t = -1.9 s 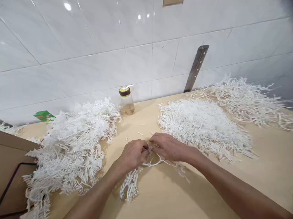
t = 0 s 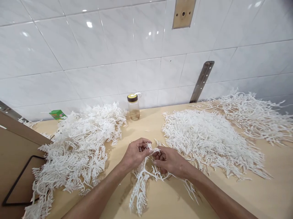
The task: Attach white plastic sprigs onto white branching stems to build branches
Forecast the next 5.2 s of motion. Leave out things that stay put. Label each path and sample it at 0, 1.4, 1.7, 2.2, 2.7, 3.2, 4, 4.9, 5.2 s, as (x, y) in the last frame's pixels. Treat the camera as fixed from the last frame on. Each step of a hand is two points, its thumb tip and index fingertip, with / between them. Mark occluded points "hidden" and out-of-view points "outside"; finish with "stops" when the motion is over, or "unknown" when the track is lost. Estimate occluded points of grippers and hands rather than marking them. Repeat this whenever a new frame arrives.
left hand: (152, 151)/(151, 144) (156, 149)/(154, 153) (153, 147)/(150, 150) (154, 147)/(152, 153) (152, 147)/(149, 152) (158, 151)/(153, 156) (154, 153)/(149, 157) (154, 151)/(155, 156) (148, 155)/(155, 154)
right hand: (154, 161)/(157, 160) (158, 146)/(157, 143) (154, 149)/(152, 148) (156, 148)/(157, 147) (156, 147)/(156, 150) (159, 146)/(158, 150) (159, 149)/(157, 151) (155, 147)/(159, 155) (155, 150)/(159, 155)

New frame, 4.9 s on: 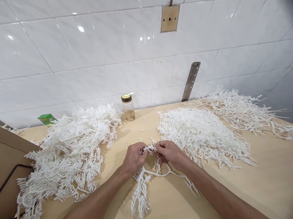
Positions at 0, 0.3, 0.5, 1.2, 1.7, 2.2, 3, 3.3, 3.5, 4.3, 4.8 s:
left hand: (150, 149)/(151, 153) (144, 154)/(151, 152) (146, 153)/(152, 152) (150, 152)/(147, 155) (151, 149)/(149, 154) (151, 149)/(149, 154) (147, 146)/(146, 151) (147, 146)/(147, 152) (148, 148)/(146, 152) (149, 148)/(144, 153) (149, 146)/(147, 152)
right hand: (151, 145)/(155, 152) (151, 148)/(155, 153) (152, 150)/(155, 153) (154, 146)/(155, 151) (153, 144)/(155, 149) (150, 149)/(152, 151) (150, 148)/(152, 151) (151, 148)/(153, 151) (152, 149)/(156, 150) (160, 142)/(163, 144) (162, 131)/(164, 119)

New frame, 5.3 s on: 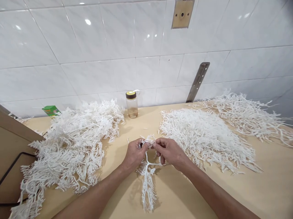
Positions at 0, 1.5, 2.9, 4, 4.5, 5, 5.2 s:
right hand: (152, 144)/(154, 150) (161, 141)/(159, 144) (152, 145)/(152, 146) (157, 144)/(158, 146) (156, 140)/(156, 140) (150, 143)/(150, 147) (152, 143)/(151, 145)

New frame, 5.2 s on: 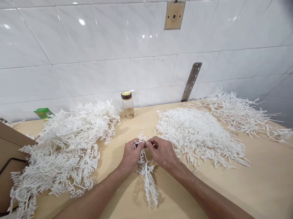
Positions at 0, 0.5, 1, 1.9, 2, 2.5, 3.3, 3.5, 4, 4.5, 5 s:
white plastic branching stem with sprigs: (147, 164) (149, 164) (148, 164) (147, 166) (147, 165) (150, 166) (149, 166) (149, 166) (147, 170) (145, 170) (142, 163)
left hand: (146, 142)/(146, 146) (147, 144)/(147, 147) (146, 144)/(147, 147) (145, 143)/(144, 148) (144, 143)/(143, 148) (152, 144)/(151, 143) (144, 137)/(146, 141) (147, 142)/(147, 146) (147, 146)/(147, 149) (151, 149)/(146, 153) (147, 142)/(142, 148)
right hand: (148, 143)/(147, 145) (150, 142)/(147, 146) (147, 143)/(147, 146) (149, 145)/(149, 148) (148, 144)/(148, 147) (165, 131)/(164, 127) (153, 141)/(153, 140) (153, 140)/(152, 138) (151, 143)/(151, 141) (153, 145)/(149, 142) (157, 144)/(158, 154)

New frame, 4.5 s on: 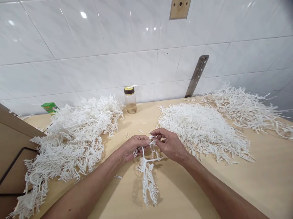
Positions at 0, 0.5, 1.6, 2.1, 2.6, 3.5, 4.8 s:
white plastic branching stem with sprigs: (147, 161) (144, 155) (145, 161) (146, 159) (146, 158) (144, 158) (144, 156)
left hand: (152, 142)/(148, 146) (148, 135)/(143, 141) (153, 140)/(146, 146) (153, 140)/(146, 146) (150, 138)/(146, 144) (148, 139)/(146, 142) (149, 137)/(146, 140)
right hand: (154, 138)/(151, 135) (158, 136)/(159, 146) (162, 151)/(169, 166) unknown

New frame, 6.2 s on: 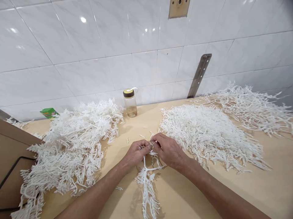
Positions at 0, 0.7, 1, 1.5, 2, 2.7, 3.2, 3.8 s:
left hand: (155, 146)/(149, 152) (152, 143)/(148, 148) (152, 143)/(148, 149) (153, 144)/(148, 151) (150, 141)/(147, 148) (149, 144)/(148, 149) (150, 141)/(147, 148) (148, 139)/(146, 145)
right hand: (155, 141)/(152, 143) (154, 142)/(151, 143) (153, 143)/(152, 144) (156, 142)/(155, 145) (156, 138)/(153, 139) (154, 143)/(151, 146) (168, 127)/(168, 129) (150, 141)/(151, 145)

